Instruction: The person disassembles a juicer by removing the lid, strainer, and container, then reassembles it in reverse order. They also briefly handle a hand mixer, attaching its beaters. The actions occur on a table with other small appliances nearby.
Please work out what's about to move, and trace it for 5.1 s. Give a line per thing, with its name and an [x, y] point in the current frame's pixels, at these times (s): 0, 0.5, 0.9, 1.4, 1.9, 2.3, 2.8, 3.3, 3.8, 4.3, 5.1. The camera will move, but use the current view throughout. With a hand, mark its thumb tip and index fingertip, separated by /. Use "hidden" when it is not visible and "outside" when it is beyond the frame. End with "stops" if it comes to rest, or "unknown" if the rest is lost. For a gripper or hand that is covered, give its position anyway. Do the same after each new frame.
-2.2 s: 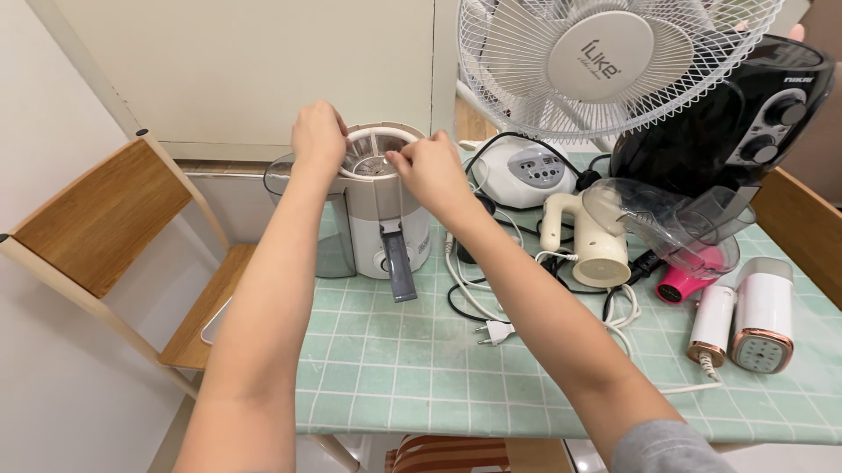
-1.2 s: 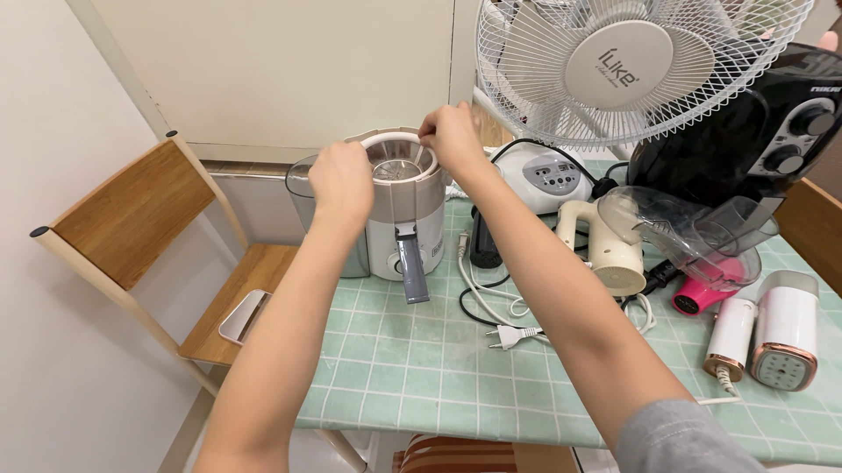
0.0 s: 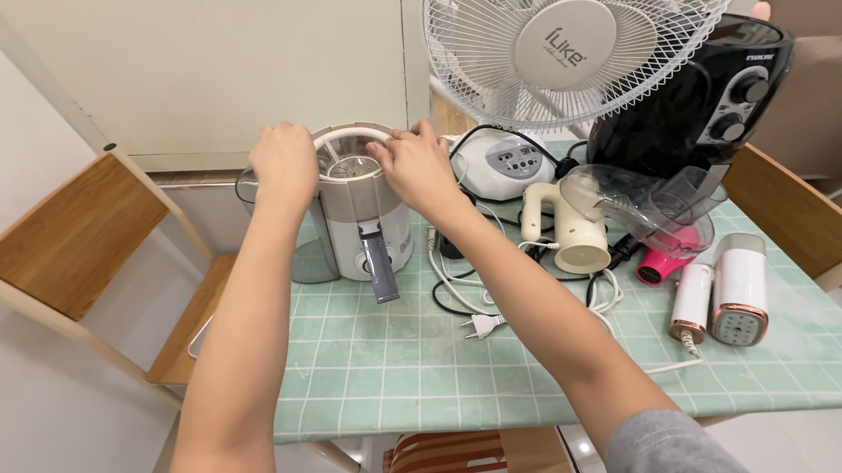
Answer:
clear juicer lid with feed chute: [643, 206] [643, 206] [643, 206] [643, 206] [643, 206] [643, 206] [658, 201] [643, 198] [645, 190] [594, 160] [356, 125]
left hand: [297, 154]/[299, 152] [299, 137]/[304, 139] [302, 145]/[303, 140] [443, 111]/[434, 89] [590, 160]/[581, 133] [633, 193]/[617, 157] [616, 168]/[577, 153] [581, 165]/[574, 177] [570, 164]/[558, 170] [532, 145]/[493, 125] [262, 118]/[247, 107]
right hand: [370, 150]/[381, 153] [371, 168]/[386, 158] [380, 176]/[388, 150] [478, 148]/[487, 117] [629, 159]/[635, 142] [722, 172]/[725, 156] [709, 190]/[754, 174] [684, 200]/[741, 180] [693, 190]/[750, 159] [664, 152]/[694, 120] [401, 105]/[435, 55]

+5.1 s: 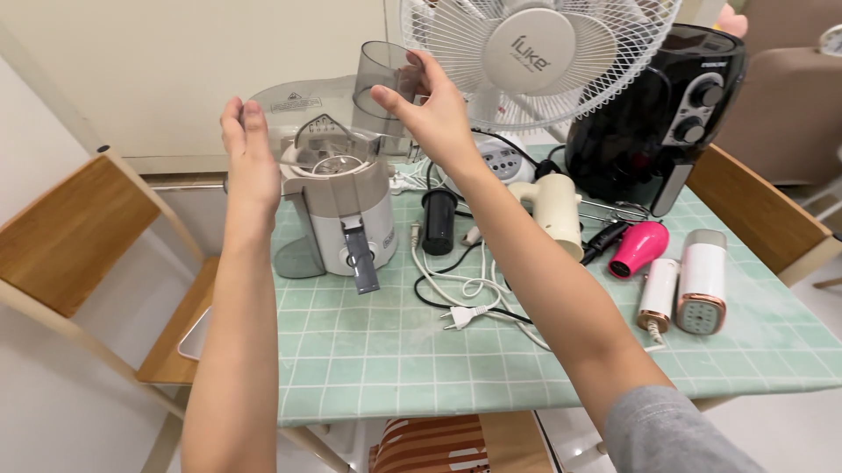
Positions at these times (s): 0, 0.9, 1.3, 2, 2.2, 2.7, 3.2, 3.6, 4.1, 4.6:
clear juicer lid with feed chute: [335, 116] [291, 133] [293, 136] [297, 141] [296, 139] [295, 138] [293, 130] [293, 127] [291, 132] [294, 135]
left hand: [247, 107]/[235, 98] [226, 142]/[209, 140] [229, 146]/[216, 145] [239, 152]/[227, 152] [238, 145]/[223, 144] [306, 147]/[299, 128] [311, 153]/[323, 133] [303, 154]/[330, 141] [298, 159]/[334, 137] [296, 156]/[334, 136]
right hand: [375, 96]/[409, 52] [313, 115]/[339, 68] [313, 118]/[341, 72] [314, 122]/[344, 78] [314, 122]/[344, 79] [316, 123]/[343, 81] [329, 113]/[345, 81] [342, 107]/[340, 77] [397, 160]/[393, 136] [372, 255]/[360, 240]

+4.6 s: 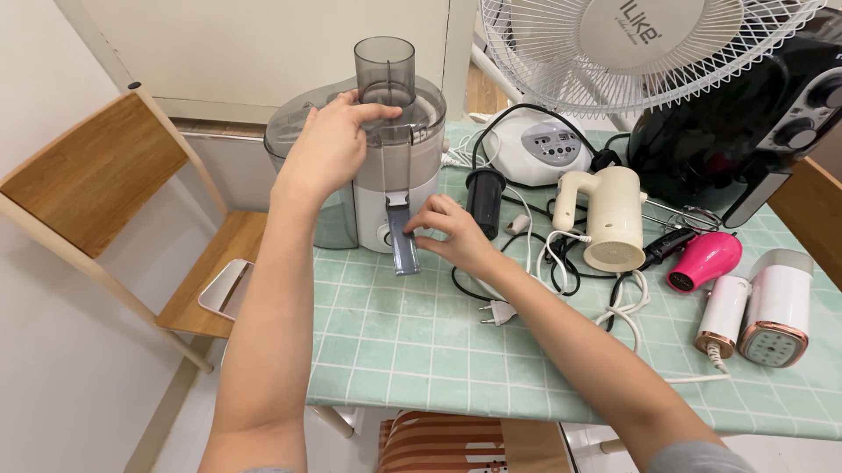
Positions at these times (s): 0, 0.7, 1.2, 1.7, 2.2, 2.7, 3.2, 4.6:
dark gray juicer locking latch: [401, 238] [397, 176] [396, 176] [397, 175] [397, 174] [397, 175] [396, 175] hidden
left hand: [352, 130]/[396, 110] [350, 134]/[396, 113] [351, 134]/[395, 111] [396, 154]/[396, 114] [395, 154]/[396, 114] [395, 156]/[396, 113] [393, 159]/[394, 114] [441, 123]/[434, 89]
right hand: [418, 248]/[408, 231] [403, 176]/[412, 186] [403, 178]/[416, 198] [400, 214]/[405, 226] [400, 212]/[400, 230] [400, 211]/[399, 230] [399, 210]/[398, 228] [513, 163]/[501, 171]

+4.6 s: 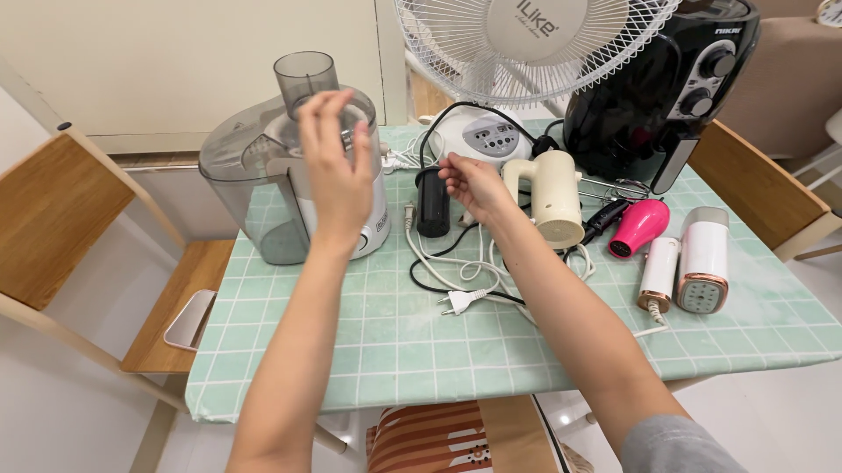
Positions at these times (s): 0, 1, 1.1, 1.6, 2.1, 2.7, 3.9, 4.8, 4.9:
black cylindrical food pusher: [433, 201] [438, 193] [439, 193] [438, 173] [435, 97] outside [301, 67] [308, 89] [308, 90]
left hand: [361, 124]/[349, 94] [430, 174]/[410, 171] [430, 174]/[412, 172] [426, 158]/[412, 151] [396, 79]/[396, 64] outside [237, 54]/[267, 48] [246, 75]/[276, 71] [247, 76]/[276, 72]
right hand: [452, 156]/[442, 165] [431, 193]/[451, 177] [428, 196]/[452, 177] [429, 181]/[458, 153] [429, 111]/[461, 58] [323, 23]/outside [321, 63]/[319, 27] [327, 76]/[318, 61] [327, 76]/[319, 61]

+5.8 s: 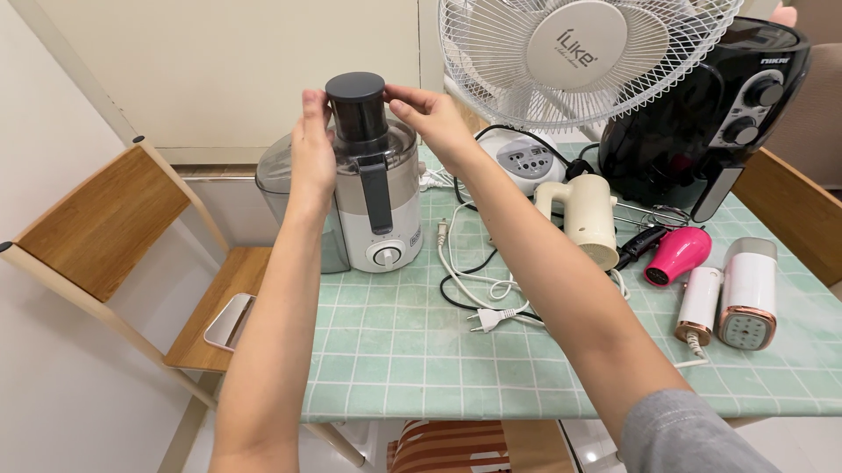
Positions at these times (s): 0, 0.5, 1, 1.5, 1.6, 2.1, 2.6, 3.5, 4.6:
small white juice spout: [503, 233] [503, 233] [503, 233] [498, 223] [497, 222] [493, 215] [480, 165] [456, 164] [426, 167]
left hand: [303, 95]/[324, 91] [352, 94]/[355, 68] [487, 157]/[488, 145] [504, 223]/[496, 211] [504, 229]/[496, 214] [493, 223]/[490, 210] [481, 169]/[475, 164] [420, 149]/[425, 140] [408, 167]/[404, 132]
right hand: [393, 104]/[384, 88] [455, 103]/[448, 85] [506, 162]/[498, 154] [512, 194]/[510, 189] [511, 196]/[510, 191] [507, 196]/[507, 189] [490, 165]/[475, 166] [464, 160]/[457, 158] [434, 167]/[429, 159]

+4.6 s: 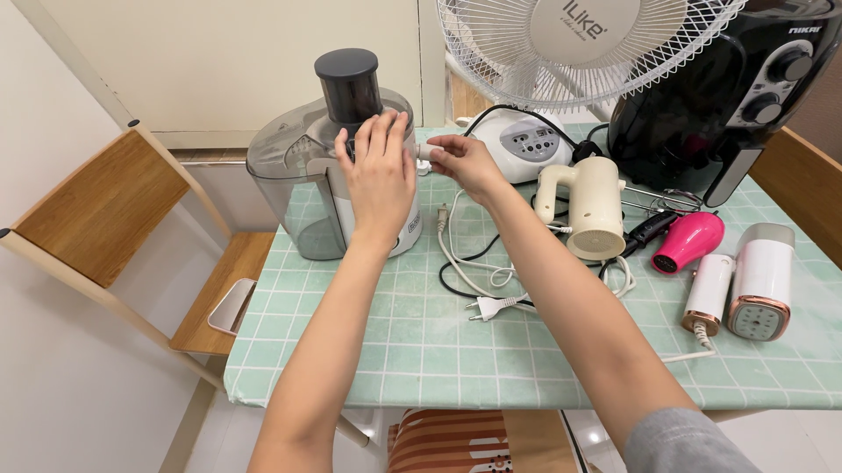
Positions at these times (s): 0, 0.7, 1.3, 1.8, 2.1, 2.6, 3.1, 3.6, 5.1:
clear juicer lid with feed chute: [313, 137] [313, 137] [313, 137] [313, 137] [313, 137] [313, 137] [313, 137] [313, 137] [323, 114]
black cylindrical food pusher: [350, 85] [350, 85] [350, 85] [350, 85] [350, 85] [350, 85] [350, 85] [350, 85] [342, 63]
small white juice spout: [426, 152] [428, 153] [428, 153] [428, 153] [425, 153] [425, 153] [429, 155] hidden [422, 130]
dark gray juicer locking latch: [372, 176] [372, 176] [372, 176] [372, 176] [372, 176] [372, 176] [372, 176] [372, 176] [367, 156]
white and beige juicer body: [347, 205] [347, 205] [347, 205] [347, 205] [347, 205] [347, 205] [347, 205] [347, 205] [355, 171]
left hand: [407, 153]/[402, 117] [411, 157]/[405, 117] [412, 158]/[406, 118] [412, 158]/[408, 117] [410, 158]/[406, 119] [412, 158]/[407, 119] [415, 159]/[407, 118] [329, 176]/[240, 155] [319, 169]/[251, 153]
right hand: [435, 152]/[430, 144] [434, 152]/[430, 144] [432, 151]/[425, 148] [430, 145]/[427, 151] [430, 145]/[424, 147] [429, 147]/[425, 149] [426, 149]/[427, 143] [429, 152]/[426, 165] [415, 124]/[397, 133]

